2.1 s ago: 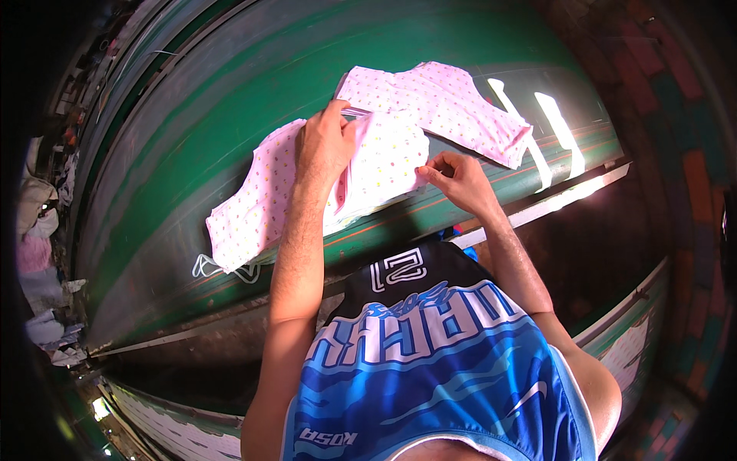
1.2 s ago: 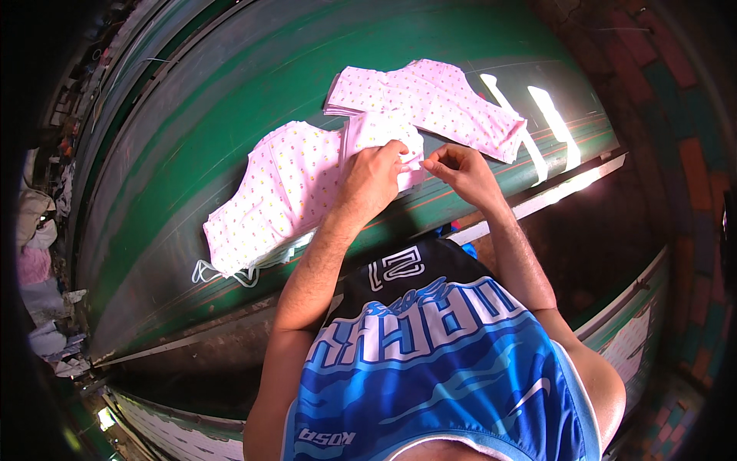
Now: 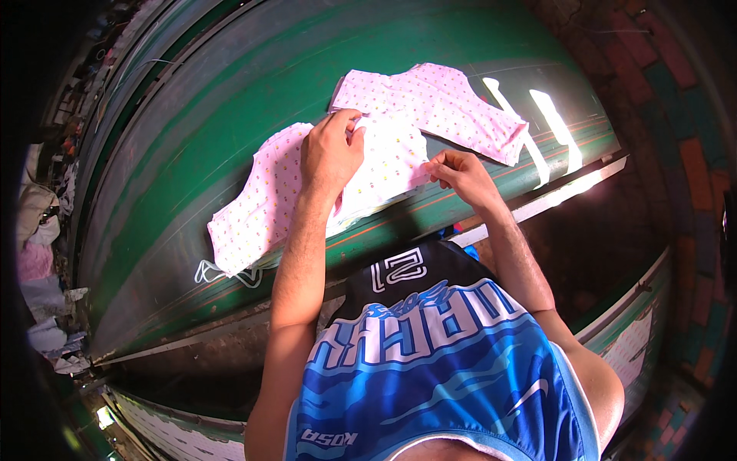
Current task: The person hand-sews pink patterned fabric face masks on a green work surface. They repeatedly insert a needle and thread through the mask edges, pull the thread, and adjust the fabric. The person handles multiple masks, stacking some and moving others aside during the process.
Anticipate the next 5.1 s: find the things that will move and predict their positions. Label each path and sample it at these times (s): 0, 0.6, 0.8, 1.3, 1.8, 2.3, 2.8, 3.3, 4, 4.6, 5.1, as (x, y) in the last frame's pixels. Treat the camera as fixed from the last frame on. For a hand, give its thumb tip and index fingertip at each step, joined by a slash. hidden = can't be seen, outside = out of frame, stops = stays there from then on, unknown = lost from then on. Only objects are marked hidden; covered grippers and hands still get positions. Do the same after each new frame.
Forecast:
left hand: (361, 130)/(357, 114) (407, 164)/(409, 134) (380, 142)/(381, 114) (364, 124)/(362, 109) (413, 169)/(414, 158) (404, 163)/(408, 151) (400, 152)/(403, 141) (356, 131)/(373, 119) (406, 157)/(409, 140) (356, 127)/(349, 107) (410, 163)/(412, 131)
right hand: (429, 165)/(429, 174) (417, 149)/(414, 156) (415, 141)/(415, 148) (422, 163)/(429, 166) (431, 160)/(440, 161) (426, 162)/(435, 169) (411, 160)/(420, 169) (421, 159)/(421, 169) (416, 157)/(417, 166) (423, 159)/(425, 171) (418, 150)/(419, 159)

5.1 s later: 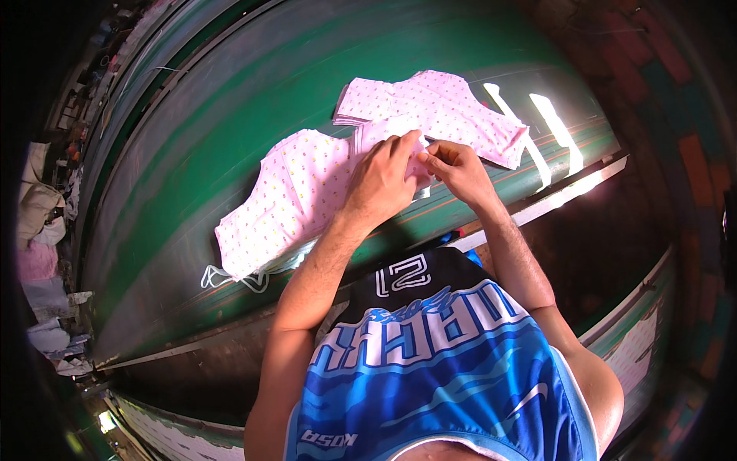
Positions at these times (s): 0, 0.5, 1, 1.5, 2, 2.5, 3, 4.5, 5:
left hand: (412, 170)/(413, 138) (360, 134)/(353, 117) (424, 189)/(422, 169) (413, 173)/(417, 156) (368, 134)/(356, 115) (372, 140)/(371, 126) (420, 176)/(423, 161) (377, 143)/(369, 127) (377, 142)/(373, 120)
right hand: (420, 156)/(421, 165) (424, 174)/(430, 179) (424, 170)/(436, 179) (430, 166)/(436, 175) (421, 174)/(434, 183) (428, 171)/(440, 181) (426, 164)/(438, 167) (421, 169)/(425, 185) (428, 163)/(431, 170)

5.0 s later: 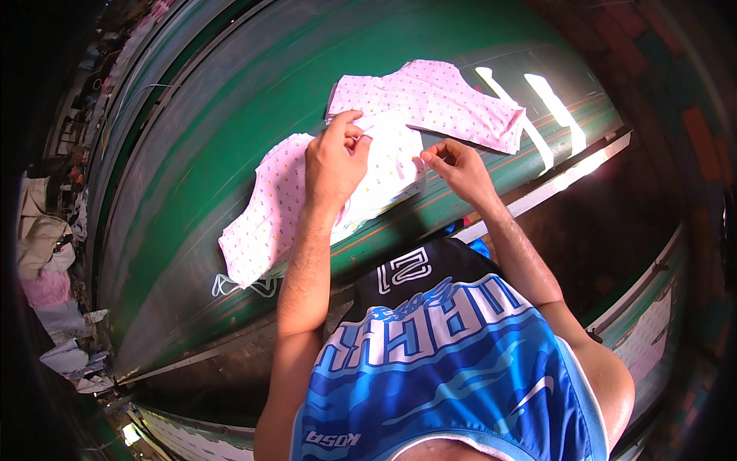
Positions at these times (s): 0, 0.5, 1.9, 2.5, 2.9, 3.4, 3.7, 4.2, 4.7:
left hand: (368, 139)/(361, 117) (361, 129)/(351, 115) (360, 136)/(359, 125) (384, 137)/(381, 128) (379, 124)/(372, 125) (346, 126)/(336, 123) (402, 181)/(399, 171) (378, 184)/(348, 161) (403, 180)/(407, 167)
right hand: (423, 155)/(427, 161) (421, 158)/(426, 162) (421, 139)/(421, 132) (407, 126)/(408, 120) (404, 114)/(403, 109) (419, 130)/(420, 126) (447, 159)/(448, 156) (420, 169)/(422, 164) (425, 128)/(411, 124)

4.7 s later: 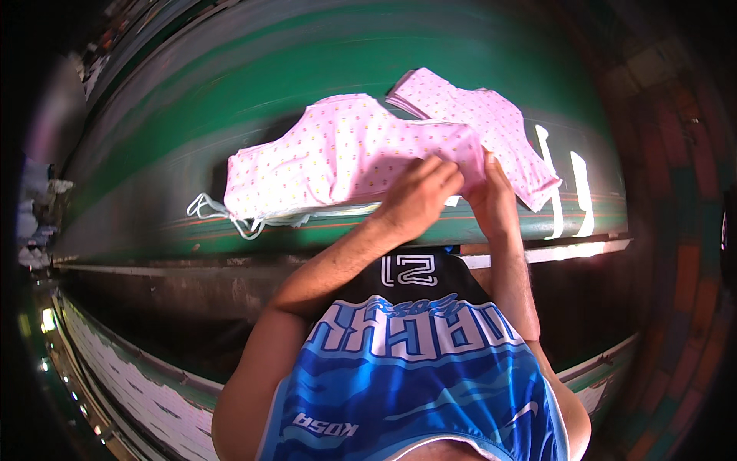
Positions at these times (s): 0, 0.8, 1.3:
stack of pink patterned fabric pieces: (346, 161) (361, 143) (348, 145)
left hand: (446, 190)/(456, 180) (327, 200)/(379, 163) (237, 200)/(262, 171)
right hand: (487, 156)/(471, 144) (414, 95)/(402, 72) (437, 160)/(428, 127)

